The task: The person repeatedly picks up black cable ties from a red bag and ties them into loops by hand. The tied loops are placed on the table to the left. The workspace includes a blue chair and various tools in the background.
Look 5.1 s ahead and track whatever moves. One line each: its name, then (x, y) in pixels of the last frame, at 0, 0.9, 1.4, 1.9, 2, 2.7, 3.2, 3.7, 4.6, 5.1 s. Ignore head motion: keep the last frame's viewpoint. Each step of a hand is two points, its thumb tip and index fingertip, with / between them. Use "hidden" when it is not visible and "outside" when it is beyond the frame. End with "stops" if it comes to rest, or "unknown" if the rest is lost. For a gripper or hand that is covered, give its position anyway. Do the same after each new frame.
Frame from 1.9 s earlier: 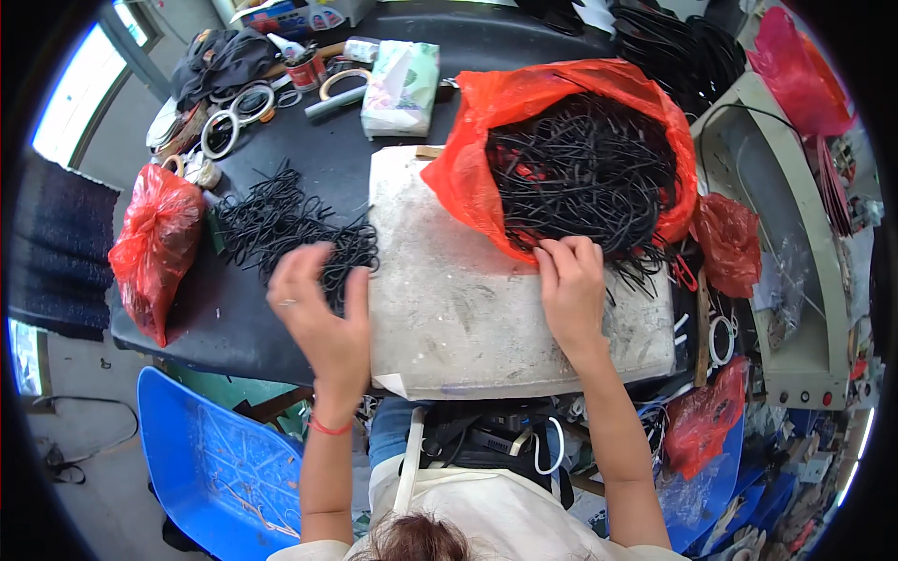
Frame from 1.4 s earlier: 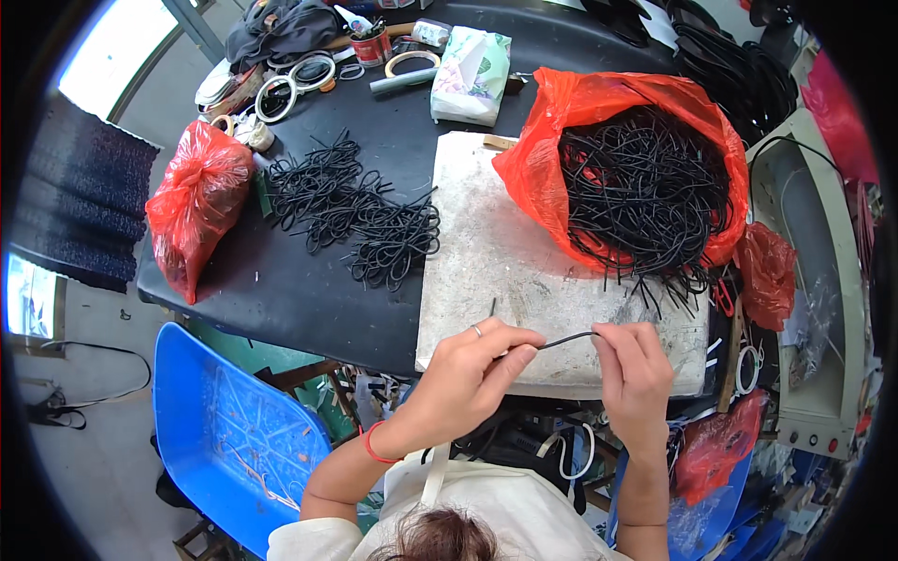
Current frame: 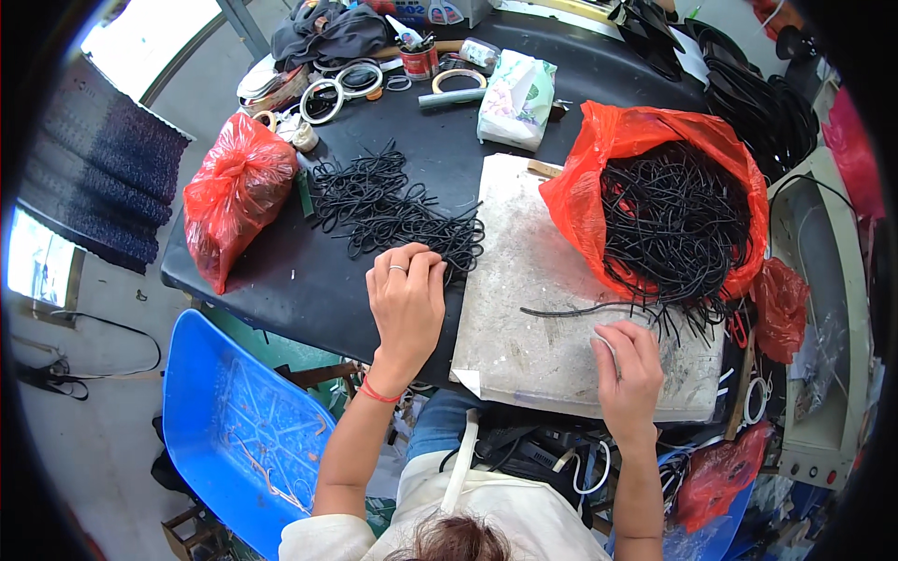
black cord: (592, 309) (587, 329) (551, 317) (550, 333) (553, 335) (566, 377) (565, 343) (568, 346) (569, 367) (570, 364)
left hand: (439, 266)/(438, 260) (538, 350)/(547, 351) (547, 332)/(558, 333) (539, 335)/(549, 340) (545, 339)/(553, 346) (553, 373)/(556, 363) (550, 353)/(558, 336) (557, 360)/(553, 342) (564, 381)/(565, 370) (567, 373)/(570, 358)
right hand: (598, 346)/(603, 328) (612, 327)/(618, 315) (569, 346)/(566, 323) (571, 351)/(570, 335) (571, 352)/(571, 335) (590, 360)/(585, 349) (566, 382)/(561, 369) (566, 356)/(571, 360) (584, 343)/(582, 346) (581, 347)/(581, 352)

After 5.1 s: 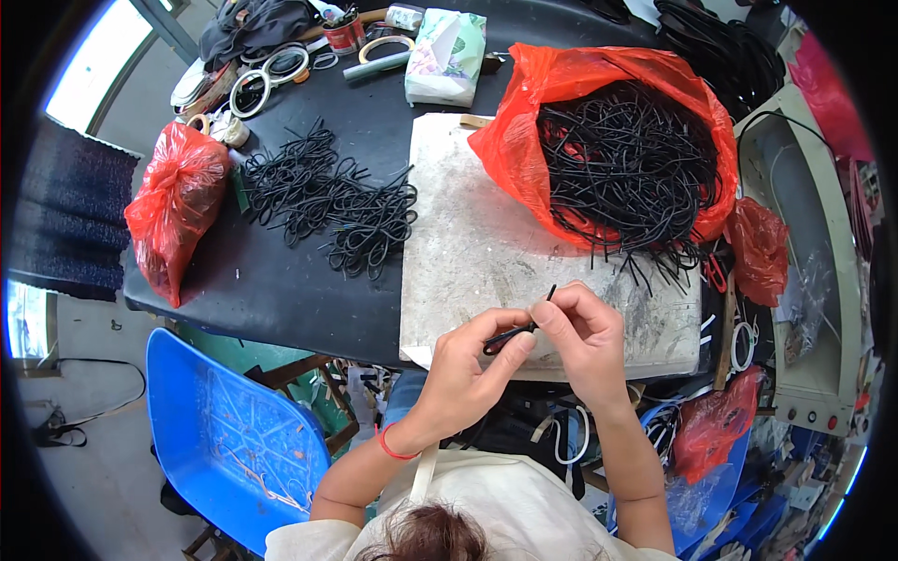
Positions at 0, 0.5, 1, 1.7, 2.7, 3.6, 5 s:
black cord: (528, 328) (538, 319) (532, 313) (523, 303) (546, 338) (547, 325) (516, 314)
left hand: (526, 339)/(528, 321) (529, 335)/(531, 321) (523, 325)/(521, 319) (520, 310)/(526, 323) (537, 341)/(546, 339) (536, 342)/(535, 325) (498, 321)/(504, 323)
right hand: (537, 308)/(539, 314) (539, 291)/(544, 301) (537, 296)/(548, 312) (537, 324)/(529, 315) (549, 294)/(532, 306) (548, 298)/(559, 306) (546, 318)/(539, 315)

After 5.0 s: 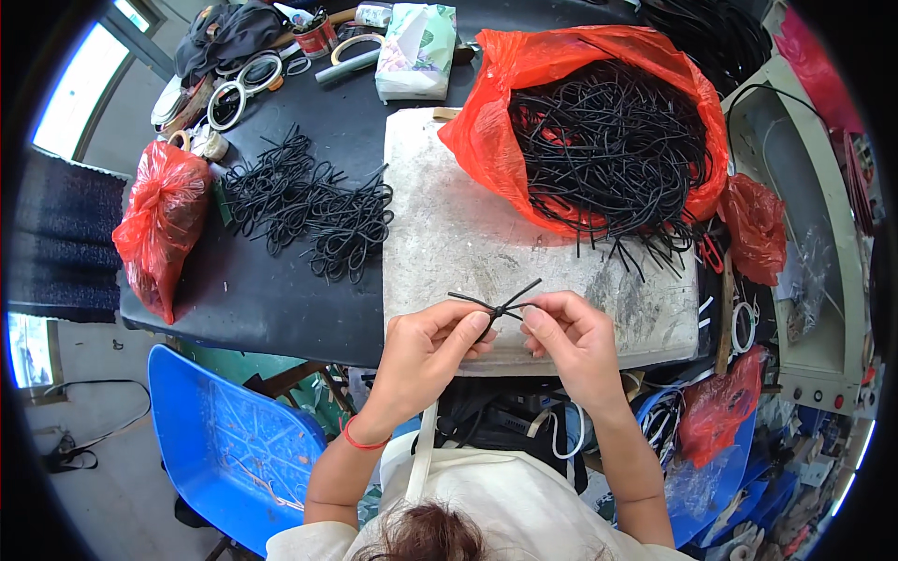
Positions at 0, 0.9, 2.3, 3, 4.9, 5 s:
black cord: (498, 310) (502, 318) (387, 237) stops
black cord: hidden hidden (520, 327) (486, 292) (500, 313) (499, 312)
left hand: (480, 318)/(489, 320) (487, 324)/(490, 326) (504, 324)/(514, 326) (487, 302)/(502, 302) (488, 324)/(499, 304) (487, 324)/(494, 303)
right hand: (531, 312)/(524, 309) (528, 306)/(511, 313) (551, 322)/(539, 301) (521, 314)/(507, 288) (510, 351)/(499, 336) (507, 345)/(498, 334)

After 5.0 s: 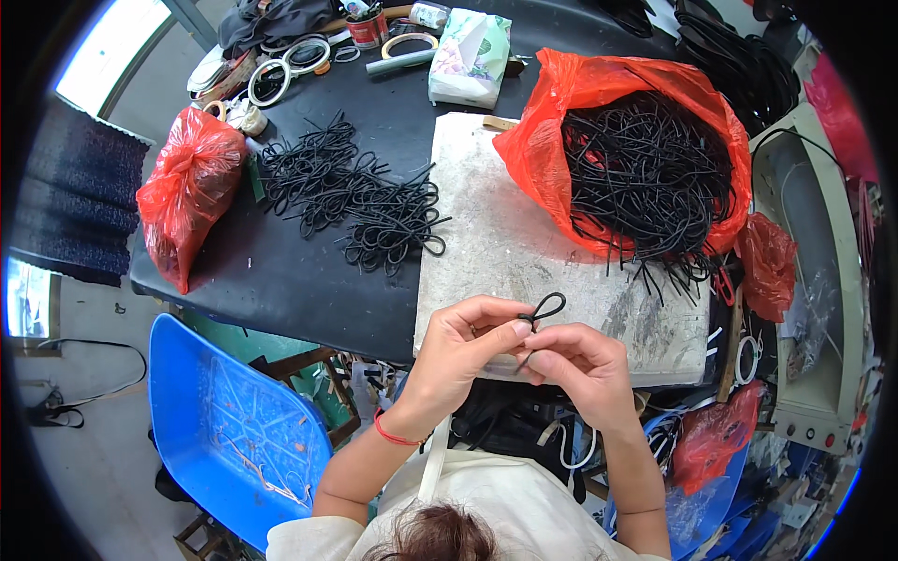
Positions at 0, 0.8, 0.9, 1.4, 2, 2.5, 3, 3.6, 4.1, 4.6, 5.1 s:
black cord: (533, 318) (533, 320) (534, 325) (549, 345) (548, 351) (546, 352) (554, 345) (544, 319) (540, 296) (552, 340) (552, 336)
left hand: (520, 329)/(529, 310) (530, 332)/(516, 297) (531, 340)/(519, 293) (542, 358)/(542, 334) (536, 360)/(536, 351) (544, 368)/(539, 362) (547, 361)/(547, 353) (534, 320)/(540, 329) (530, 294)/(541, 287) (546, 332)/(554, 333) (544, 332)/(550, 329)
right hand: (538, 351)/(530, 339) (543, 321)/(548, 323) (540, 324)/(543, 321) (560, 304)/(555, 306) (556, 324)/(561, 341) (552, 334)/(559, 347) (564, 310)/(570, 331) (556, 333)/(548, 322) (552, 330)/(543, 321) (567, 315)/(568, 315) (585, 303)/(581, 299)

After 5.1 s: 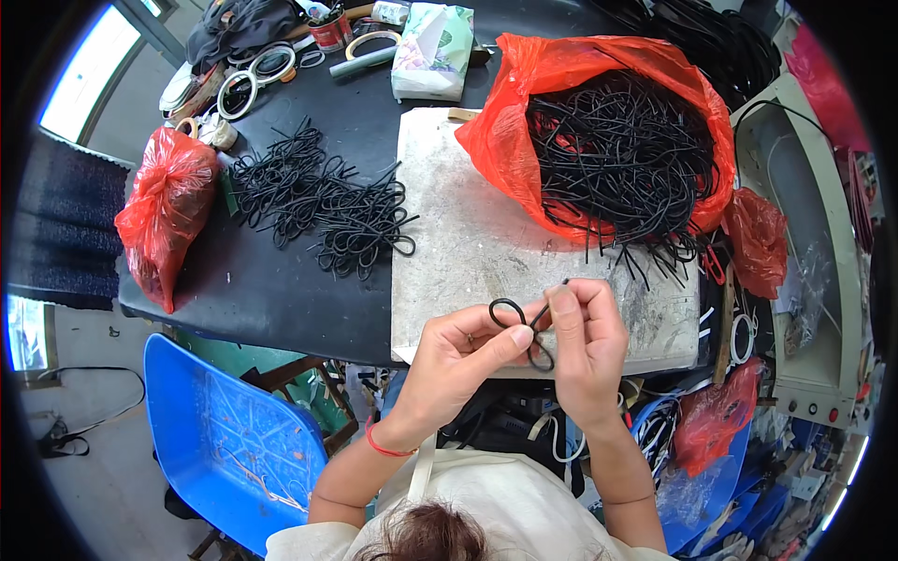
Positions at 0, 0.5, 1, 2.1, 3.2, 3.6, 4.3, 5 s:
black cord: (530, 331) (523, 325) (532, 334) (519, 314) (514, 315) (511, 315) (401, 232) (401, 232)
black cord: hidden hidden hidden hidden hidden hidden (556, 310) (498, 284)
left hand: (521, 327)/(528, 324) (518, 333)/(523, 341) (524, 341)/(532, 342) (508, 315)/(518, 329) (464, 298)/(496, 299) (465, 301)/(482, 297) (530, 319)/(545, 298) (496, 301)/(508, 294)
right hand: (562, 294)/(560, 290) (537, 316)/(542, 312) (542, 309)/(548, 331) (534, 333)/(522, 320) (578, 290)/(524, 306) (566, 293)/(531, 298) (561, 318)/(564, 305) (526, 307)/(523, 286)

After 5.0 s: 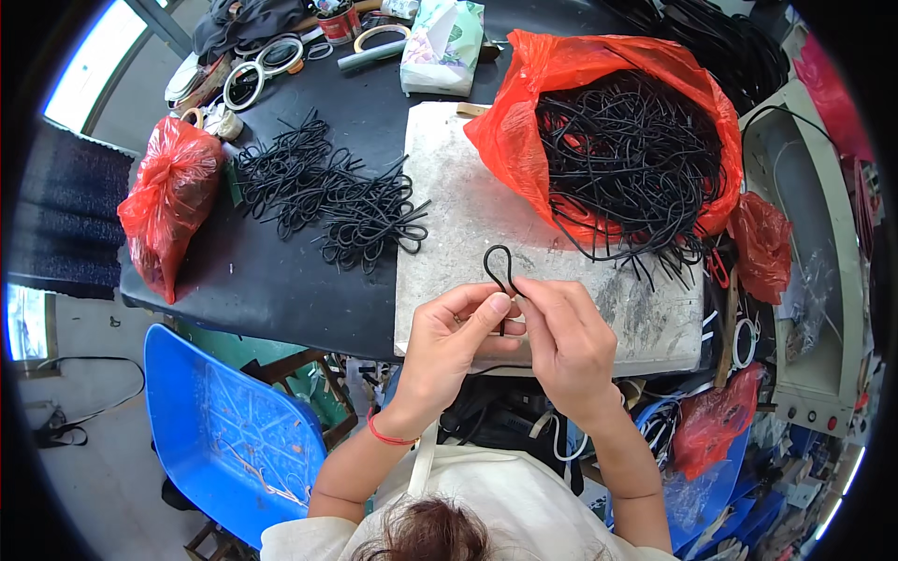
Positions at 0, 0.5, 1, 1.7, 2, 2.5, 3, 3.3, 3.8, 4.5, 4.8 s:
black cord: (502, 280) (485, 298) (511, 295) (523, 318) (512, 303) (511, 304) (525, 335) (526, 336) (533, 333) (521, 316) (520, 314)
left hand: (501, 298)/(513, 291) (483, 284)/(494, 288) (501, 309)/(513, 309) (506, 337)/(520, 326) (497, 315)/(506, 295) (501, 317)/(493, 298) (510, 353)/(497, 300) (522, 349)/(518, 335) (530, 353)/(537, 346) (507, 330)/(518, 325) (508, 327)/(517, 323)
right hand: (530, 305)/(528, 283) (541, 317)/(541, 297) (539, 323)/(533, 298) (544, 323)/(539, 307) (521, 345)/(514, 322) (515, 318)/(523, 319) (529, 306)/(528, 305) (534, 305)/(531, 310) (544, 298)/(548, 326) (555, 299)/(543, 301) (531, 332)/(523, 321)

